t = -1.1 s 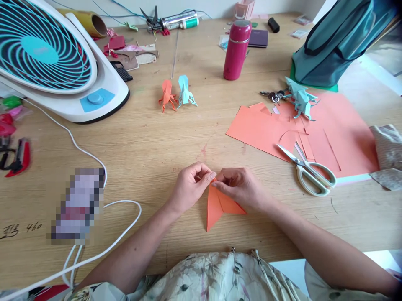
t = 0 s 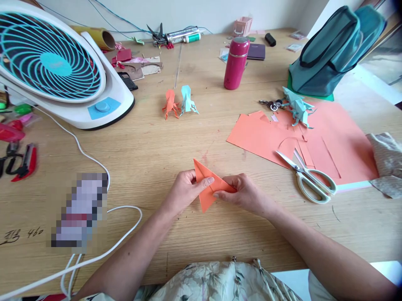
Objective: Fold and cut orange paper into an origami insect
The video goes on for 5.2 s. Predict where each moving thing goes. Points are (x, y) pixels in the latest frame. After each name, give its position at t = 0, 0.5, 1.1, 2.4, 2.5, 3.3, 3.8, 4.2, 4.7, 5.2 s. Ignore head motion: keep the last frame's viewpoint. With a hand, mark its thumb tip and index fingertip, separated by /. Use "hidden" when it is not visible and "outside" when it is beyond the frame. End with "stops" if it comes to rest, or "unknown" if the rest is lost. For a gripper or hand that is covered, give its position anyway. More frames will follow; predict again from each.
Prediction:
folded orange paper: (209, 184) (196, 175) (199, 177) (221, 181) (222, 181) (225, 183) (217, 179) (212, 181) stops
left hand: (216, 179)/(213, 184) (199, 165)/(197, 168) (204, 168)/(201, 170) (205, 176)/(215, 172) (206, 176)/(215, 172) (212, 184)/(222, 181) (199, 166)/(199, 161) (207, 171)/(204, 179) (208, 172)/(200, 176) (209, 174)/(199, 167)
right hand: (215, 194)/(225, 199) (222, 186)/(220, 196) (223, 185)/(228, 195) (228, 168)/(236, 183) (227, 168)/(237, 183) (229, 168)/(245, 179) (228, 168)/(222, 174) (224, 179)/(216, 172) (225, 176)/(217, 167) (223, 181)/(217, 174)

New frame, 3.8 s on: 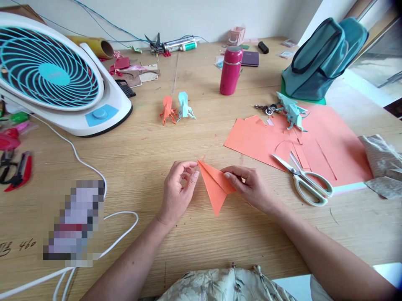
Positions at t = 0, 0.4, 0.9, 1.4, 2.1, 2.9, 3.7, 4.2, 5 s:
folded orange paper: (215, 184) (210, 186) (209, 185) (209, 185) (204, 180) (199, 191) (200, 188) stops
left hand: (197, 172)/(197, 167) (205, 177)/(202, 185) (206, 178)/(198, 182) (207, 179)/(197, 172) (193, 172)/(190, 180) (195, 175)/(184, 187) (201, 192)/(203, 179) (201, 192)/(203, 176) (202, 197)/(201, 176)
right hand: (226, 173)/(220, 178) (222, 184)/(213, 177) (223, 181)/(215, 171) (221, 186)/(215, 179) (225, 176)/(221, 172) (217, 192)/(214, 196) (219, 194)/(210, 199) (218, 205)/(208, 202) (223, 190)/(219, 190)

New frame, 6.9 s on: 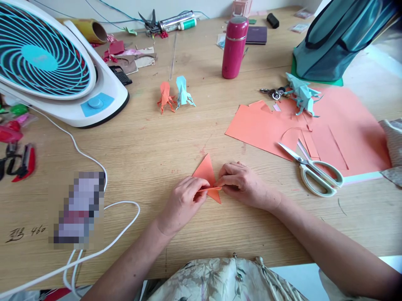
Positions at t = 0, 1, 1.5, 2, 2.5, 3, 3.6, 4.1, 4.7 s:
folded orange paper: (207, 178) (207, 188) (207, 190) (214, 194) (219, 194) (217, 196) (212, 195) (215, 194) (228, 185)
left hand: (204, 189)/(208, 191) (200, 218)/(213, 196) (209, 218)/(214, 196) (209, 207)/(218, 193) (219, 209)/(219, 186) (219, 213)/(220, 187) (173, 188)/(183, 180) (194, 177)/(191, 177) (218, 156)/(226, 148)
right hand: (222, 184)/(217, 190) (228, 194)/(212, 191) (229, 199)/(216, 195) (238, 193)/(227, 190) (226, 210)/(218, 186) (223, 207)/(222, 181) (225, 204)/(230, 175) (221, 216)/(231, 177) (232, 196)/(232, 213)

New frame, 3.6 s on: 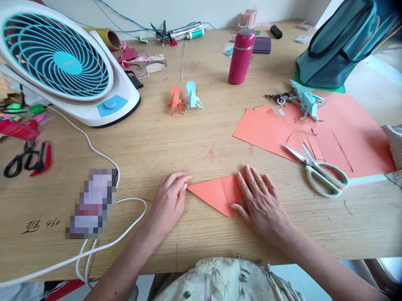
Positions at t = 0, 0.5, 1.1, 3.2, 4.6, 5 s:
folded orange paper: (221, 193) (224, 191) (241, 180) (227, 184) (238, 202) (237, 201)
white-handled scissors: (318, 171) (318, 171) (318, 171) hidden hidden (254, 196)
left hand: (183, 185)/(192, 178) (204, 175)/(201, 175) (233, 151)/(239, 146) (224, 146)/(220, 157) (232, 157)/(226, 164) (232, 157)/(226, 164)
right hand: (233, 202)/(238, 175) (230, 213)/(240, 175) (243, 191)/(242, 208) unknown

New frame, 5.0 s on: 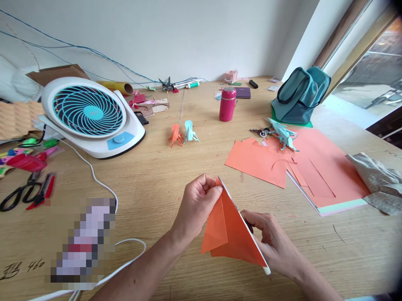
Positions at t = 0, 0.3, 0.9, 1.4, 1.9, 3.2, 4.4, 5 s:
folded orange paper: (229, 229) (229, 227) (222, 203) (209, 209) (206, 221) (214, 211) (219, 215) (218, 217)
white-handled scissors: (245, 224) (244, 222) (308, 180) (318, 190) (323, 195) stops
left hand: (222, 187)/(218, 194) (223, 186)/(217, 193) (209, 171)/(204, 177) (190, 162)/(190, 166) (200, 175)/(202, 180) (206, 202)/(206, 181) (214, 230)/(218, 208) (224, 257)/(224, 213)
right hand: (234, 234)/(246, 241) (232, 235)/(247, 241) (305, 193)/(312, 188) (312, 196)/(314, 194) (214, 211)/(212, 212) (229, 215)/(221, 203) (234, 201)/(240, 201) (235, 202)/(234, 196)

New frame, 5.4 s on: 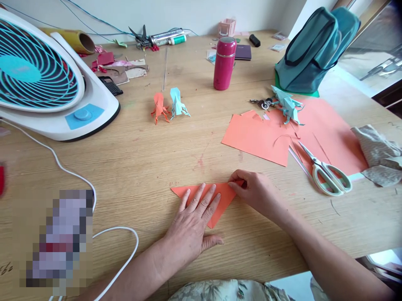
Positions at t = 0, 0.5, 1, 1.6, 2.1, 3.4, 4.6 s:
left hand: (225, 240)/(219, 196) (226, 244)/(218, 195) (230, 240)/(218, 196) (199, 200)/(209, 193) (199, 197)/(209, 191) (199, 203)/(210, 191) (200, 201)/(210, 191)
right hand: (231, 183)/(232, 187) (233, 187)/(238, 191) (238, 181)/(243, 188) (232, 189)/(233, 189) (228, 190)/(231, 186) (227, 206)/(216, 197) (228, 207)/(214, 201)

